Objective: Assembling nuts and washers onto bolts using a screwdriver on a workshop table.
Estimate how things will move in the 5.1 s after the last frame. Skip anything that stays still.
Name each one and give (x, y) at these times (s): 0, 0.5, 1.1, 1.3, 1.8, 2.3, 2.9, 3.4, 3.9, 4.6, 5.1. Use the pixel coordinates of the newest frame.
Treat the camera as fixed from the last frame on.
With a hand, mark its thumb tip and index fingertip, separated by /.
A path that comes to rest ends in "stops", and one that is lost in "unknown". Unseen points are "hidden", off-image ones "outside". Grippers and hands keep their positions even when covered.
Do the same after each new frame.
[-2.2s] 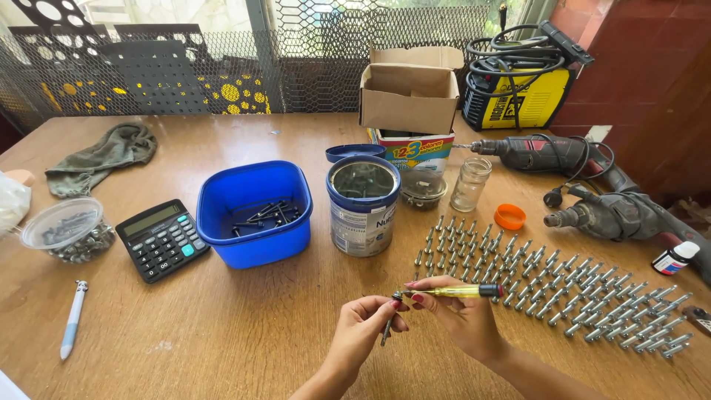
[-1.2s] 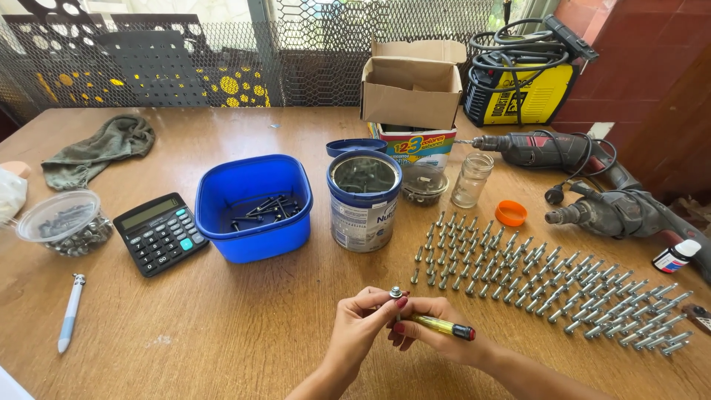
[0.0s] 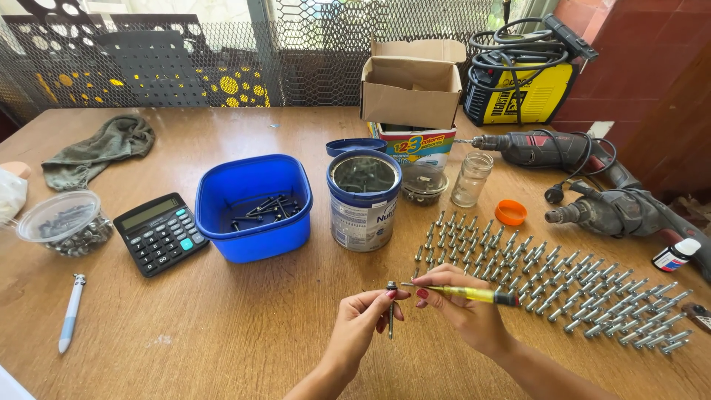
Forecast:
yellow screwdriver with black and red cap: (464, 293) (469, 302) (471, 302) (470, 304) (471, 306) (468, 310) (466, 313) (472, 312) (472, 310) (465, 319) (464, 318)
long metal bolt with washer: (391, 310) (396, 320) (396, 321) (396, 321) (396, 321) (397, 321) (396, 322) (399, 321) (399, 322) (396, 310) (397, 324)
left hand: (392, 293)/(410, 297) (398, 299)/(415, 312) (399, 301)/(416, 314) (399, 300)/(416, 313) (400, 301)/(417, 313) (399, 302)/(416, 313) (400, 302)/(413, 311) (399, 301)/(418, 311) (400, 300)/(418, 315) (407, 307)/(411, 319) (407, 308)/(410, 337)
right hand: (424, 297)/(414, 284) (421, 304)/(415, 295) (420, 305)/(416, 299) (419, 306)/(414, 297) (419, 306)/(416, 302) (417, 308)/(415, 299) (415, 310)/(412, 302) (420, 311)/(422, 305) (421, 308)/(421, 303) (414, 313)/(414, 306) (412, 317)/(415, 309)

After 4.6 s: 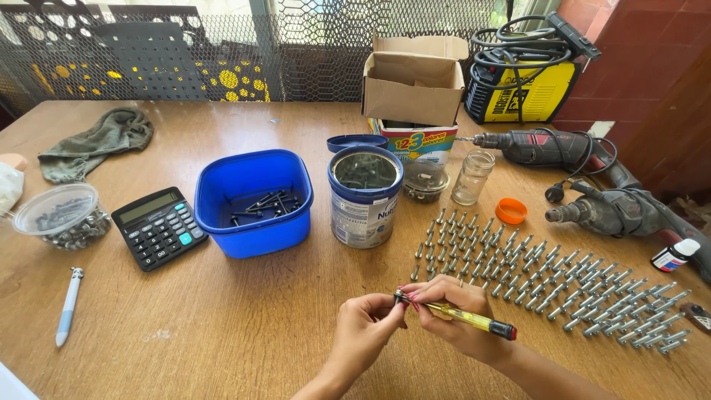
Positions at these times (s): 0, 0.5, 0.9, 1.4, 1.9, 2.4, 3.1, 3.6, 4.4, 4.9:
yellow screwdriver with black and red cap: (465, 317) (465, 316) (468, 314) (469, 313) (466, 314) (464, 314) (472, 302) (457, 323) (469, 306) (472, 304)
long metal bolt with washer: (397, 308) (397, 321) (397, 321) (397, 322) (397, 308) (399, 323) (396, 319) (396, 308) (405, 323) (407, 321)
left hand: (407, 304)/(411, 316) (408, 305)/(410, 335) (404, 306)/(413, 324) (404, 305)/(416, 318) (405, 305)/(405, 331) (411, 309)/(414, 330) (403, 301)/(422, 311) (404, 311)/(397, 327) (408, 308)/(420, 316) (408, 303)/(425, 310)

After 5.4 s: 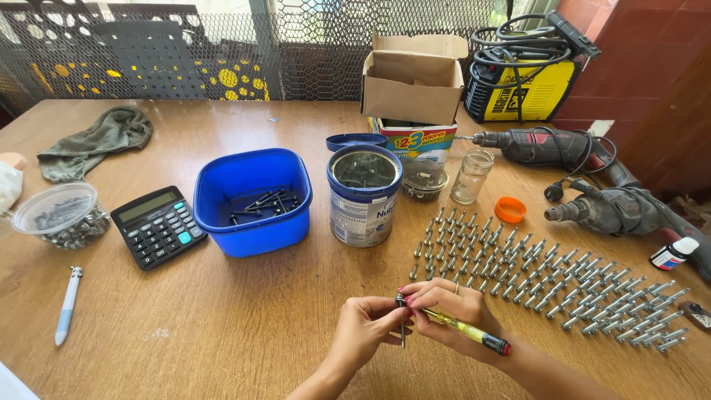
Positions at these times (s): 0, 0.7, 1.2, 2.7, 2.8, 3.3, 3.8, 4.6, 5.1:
yellow screwdriver with black and red cap: (461, 327) (468, 308) (469, 306) (471, 301) (472, 301) (467, 306) (468, 305) (459, 316) (463, 312)
left hand: (411, 309)/(415, 311) (410, 309)/(419, 315) (407, 304)/(420, 313) (403, 301)/(415, 310) (403, 301)/(416, 310) (406, 304)/(415, 314) (401, 300)/(416, 308) (406, 315)/(411, 330) (406, 307)/(418, 320)
right hand: (412, 315)/(413, 312) (417, 309)/(418, 305) (418, 308)/(420, 302) (421, 302)/(419, 297) (421, 301)/(420, 297) (418, 306)/(418, 300) (419, 307)/(419, 302) (412, 311)/(410, 309) (414, 311)/(413, 310)

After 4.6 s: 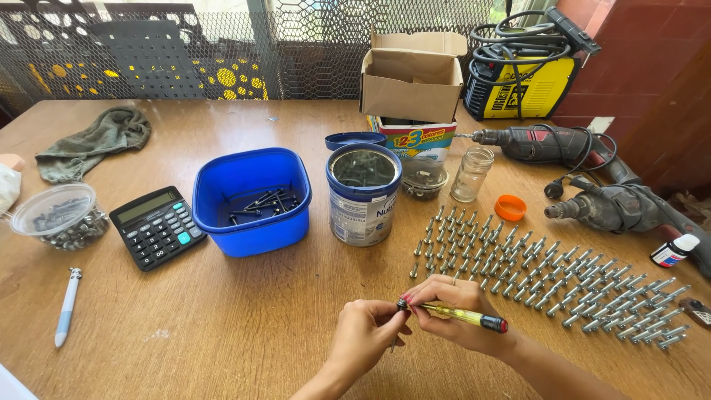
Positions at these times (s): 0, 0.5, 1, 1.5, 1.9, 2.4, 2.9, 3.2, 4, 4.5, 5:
yellow screwdriver with black and red cap: (460, 314) (464, 310) (470, 305) (462, 309) (468, 300) (472, 298) (460, 314) (466, 305) (459, 314) (468, 308) (463, 309)
left hand: (407, 313)/(411, 328) (407, 306)/(419, 319) (408, 305)/(422, 315) (409, 312)/(415, 319) (410, 309)/(418, 315) (408, 305)/(421, 313) (406, 309)/(410, 313) stops

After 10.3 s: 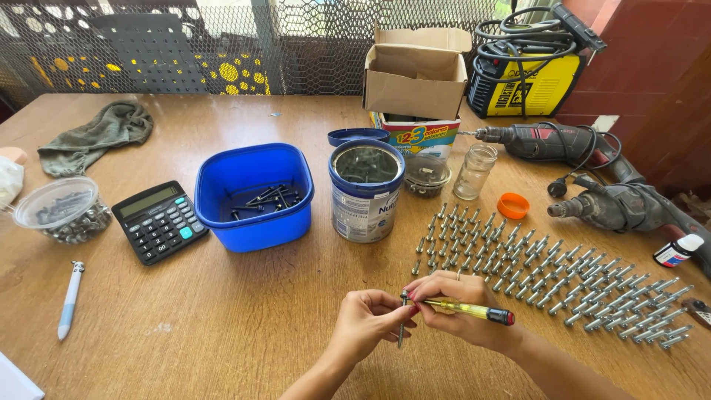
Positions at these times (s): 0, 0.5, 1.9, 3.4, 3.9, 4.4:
yellow screwdriver with black and red cap: (464, 309) (469, 303) (473, 300) (471, 302) (476, 299) (460, 287)
long metal bolt with washer: (402, 319) (402, 315) (405, 315) (404, 315) (408, 311) (402, 302)
left hand: (416, 306)/(410, 315) (410, 300)/(411, 312) (412, 300)/(422, 306) (413, 303)/(418, 309) (407, 298)/(424, 306) (401, 290)/(418, 296)
right hand: (416, 307)/(416, 303) (420, 305)/(417, 299) (422, 305)/(421, 297) (421, 303)/(419, 297) (424, 301)/(423, 295) (417, 291)/(414, 282)

